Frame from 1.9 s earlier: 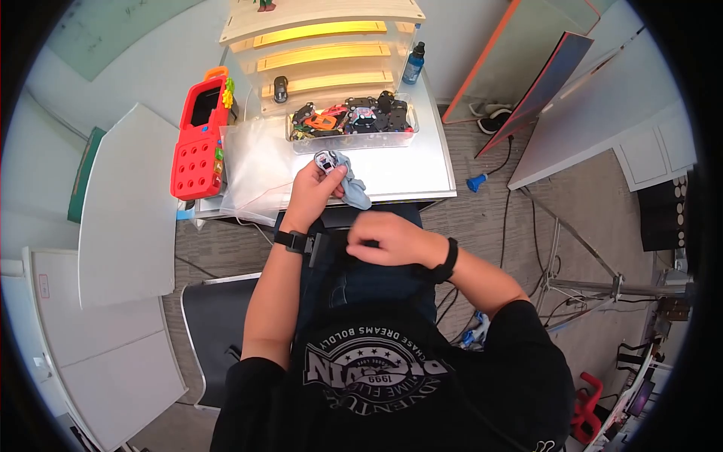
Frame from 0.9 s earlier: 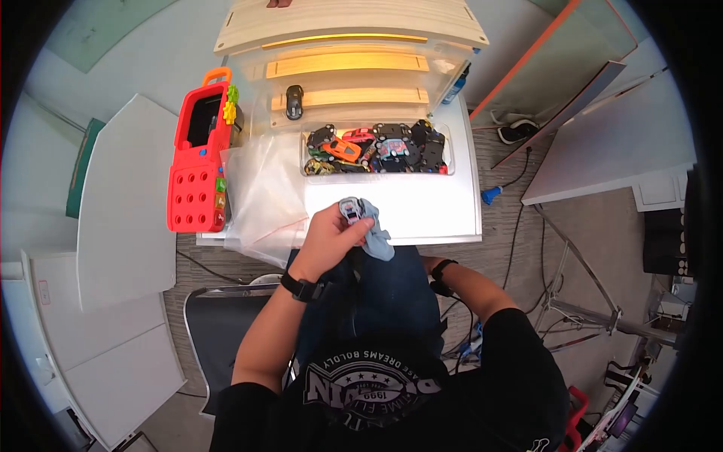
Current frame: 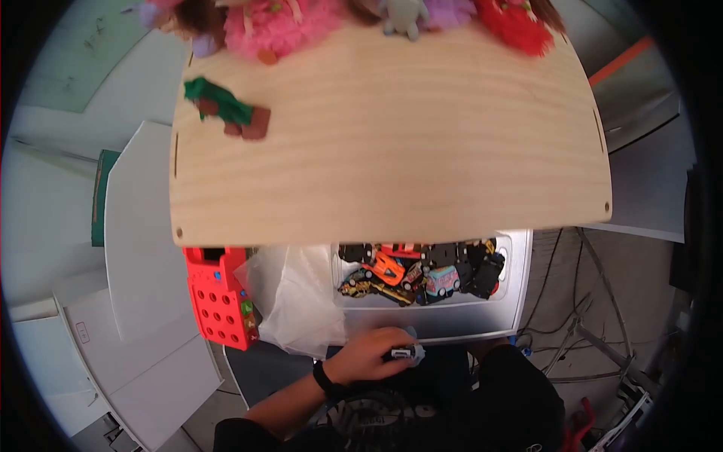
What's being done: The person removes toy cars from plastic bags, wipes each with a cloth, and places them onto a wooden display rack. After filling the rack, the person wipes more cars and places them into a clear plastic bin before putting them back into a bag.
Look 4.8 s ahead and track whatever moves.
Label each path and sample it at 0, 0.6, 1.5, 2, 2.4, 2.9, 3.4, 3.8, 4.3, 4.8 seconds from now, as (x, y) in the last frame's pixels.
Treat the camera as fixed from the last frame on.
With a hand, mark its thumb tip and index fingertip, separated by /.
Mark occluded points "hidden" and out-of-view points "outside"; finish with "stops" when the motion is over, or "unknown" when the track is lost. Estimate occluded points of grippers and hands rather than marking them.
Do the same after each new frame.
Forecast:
white toy car with black underside: (402, 353) (401, 346) (396, 327) (396, 327) (385, 320) (393, 320) (400, 322) stops
left hand: (409, 363)/(415, 342) (409, 359)/(410, 342) (412, 341)/(410, 335) (413, 336)/(406, 329) (405, 329)/(406, 318) (405, 332)/(405, 316) (403, 335)/(409, 310) (403, 331)/(409, 319) stops

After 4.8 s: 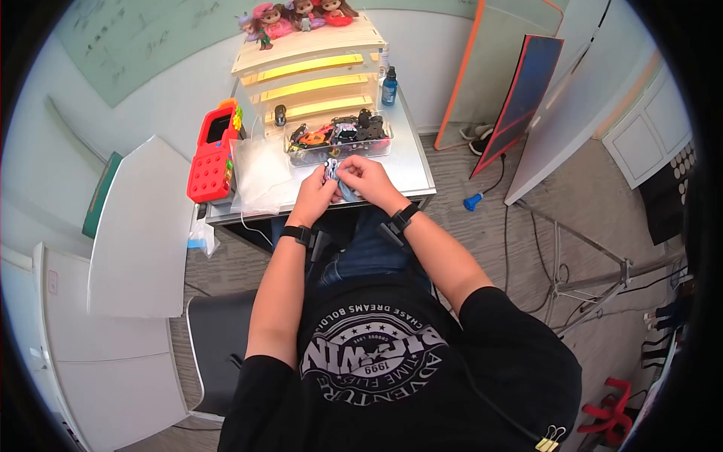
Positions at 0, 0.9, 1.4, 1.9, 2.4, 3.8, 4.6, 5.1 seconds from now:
white toy car with black underside: (331, 169) (333, 173) (336, 173) (335, 171) (342, 156) (342, 171) (342, 167) (350, 172)
light blue cloth: (346, 189) (347, 191) (352, 181) (349, 177) (356, 158) (368, 190) (370, 196) (365, 165)
left hand: (333, 181)/(337, 174) (338, 184)/(338, 175) (342, 182)/(336, 165) (342, 179)/(335, 154) (343, 175)/(342, 143) (357, 199)/(339, 148) (360, 194)/(337, 137) (351, 186)/(346, 149)
right hand: (340, 170)/(341, 170) (340, 174)/(342, 172) (345, 163)/(347, 160) (341, 177)/(340, 168) (353, 162)/(357, 150) (361, 175)/(360, 164) (360, 180)/(358, 170) (363, 167)/(365, 153)

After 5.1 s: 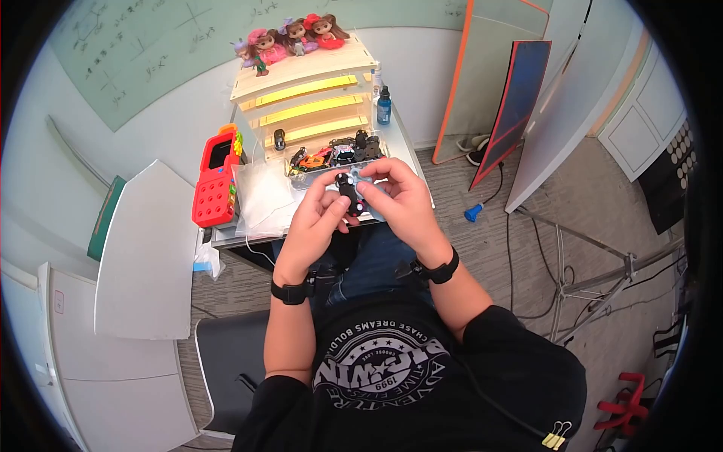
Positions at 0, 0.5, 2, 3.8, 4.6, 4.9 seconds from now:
white toy car with black underside: (349, 193) (326, 182) (337, 199) hidden (294, 134) (294, 134)
light blue cloth: (363, 186) (355, 184) (359, 208) (386, 197) stops
left hand: (351, 207)/(344, 172) (329, 189)/(319, 171) (331, 203)/(324, 177) (296, 128)/(282, 128) (307, 155)/(293, 153) (308, 155)/(295, 152)
right hand: (361, 189)/(362, 175) (358, 193)/(358, 176) (350, 198)/(347, 188) (384, 190)/(382, 184) stops

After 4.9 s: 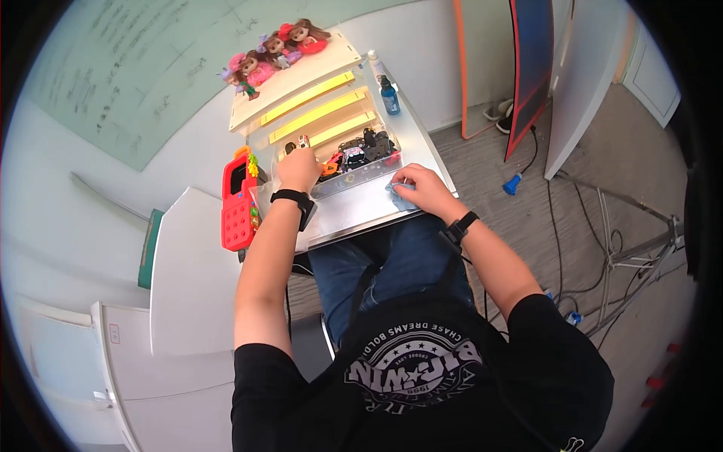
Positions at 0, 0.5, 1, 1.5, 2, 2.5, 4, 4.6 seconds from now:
light blue cloth: (400, 195) (389, 200) (364, 206) (361, 206) (371, 200) (357, 204) (357, 201) (354, 211)
left hand: (319, 164)/(307, 163) (338, 204)/(337, 196) (351, 217)/(346, 210) (351, 217)/(346, 210) (349, 216)/(344, 212) (349, 217)/(344, 213) (348, 217)/(343, 213) (345, 208)/(343, 202)
right hand: (397, 190)/(396, 183) (380, 191)/(379, 182) (361, 199)/(359, 191) (363, 205)/(357, 199) (373, 200)/(368, 195) (363, 205)/(356, 199) (359, 201)/(354, 195) (351, 206)/(346, 197)

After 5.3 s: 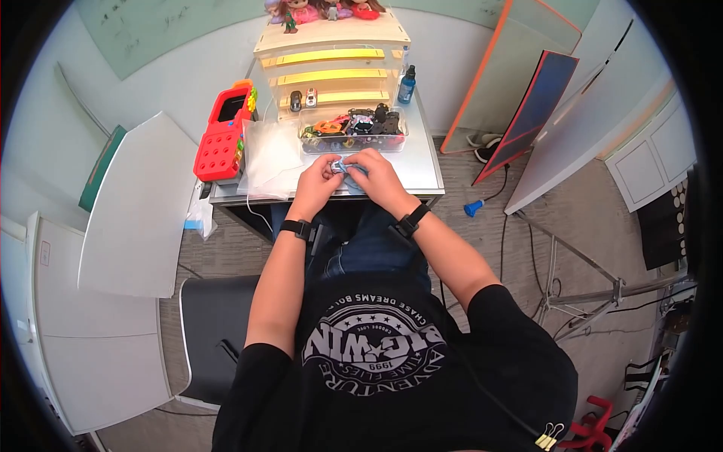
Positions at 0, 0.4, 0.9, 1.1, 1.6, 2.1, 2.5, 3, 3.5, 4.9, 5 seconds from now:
light blue cloth: (351, 175) (358, 179) (357, 177) (349, 183) (358, 181) (364, 180) (366, 183) (369, 183) (367, 187) (352, 166) (351, 166)
right hand: (352, 170)/(349, 162) (358, 168)/(355, 160) (356, 170)/(353, 162) (348, 171)/(345, 161) (356, 164)/(352, 153) (363, 157)/(356, 158) (363, 159)/(356, 156) (365, 157)/(357, 158) (362, 161)/(354, 158) (348, 168)/(345, 155) (346, 167)/(343, 153)

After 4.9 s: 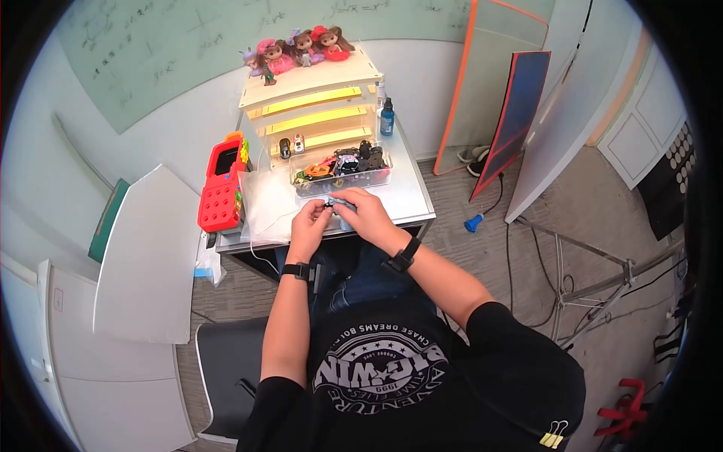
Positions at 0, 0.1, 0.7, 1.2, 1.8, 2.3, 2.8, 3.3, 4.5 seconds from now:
light blue cloth: (342, 206) (341, 205) (339, 210) (377, 200) (379, 202) (379, 203) (381, 203) (382, 202) (354, 201)
red and blue toy car: (329, 203) (328, 203) (323, 211) (311, 201) (310, 129) (317, 132) (316, 137) stops
light blue toy van: (347, 164) (347, 164) (347, 164) (347, 164) (347, 164) (347, 164) (347, 164) (347, 164) (338, 209)
left hand: (329, 209)/(328, 204) (330, 209)/(328, 205) (328, 209)/(325, 205) (295, 192)/(307, 190) (317, 127)/(309, 122) (319, 128)/(308, 127) (318, 135)/(305, 137) (322, 137)/(306, 138) (342, 219)/(330, 205)
right hand: (339, 208)/(335, 196) (337, 207)/(333, 194) (339, 212)/(334, 201) (379, 198)/(377, 189) (380, 198)/(377, 189) (381, 199)/(377, 190) (382, 198)/(378, 189) (383, 198)/(379, 189) (350, 198)/(350, 189)

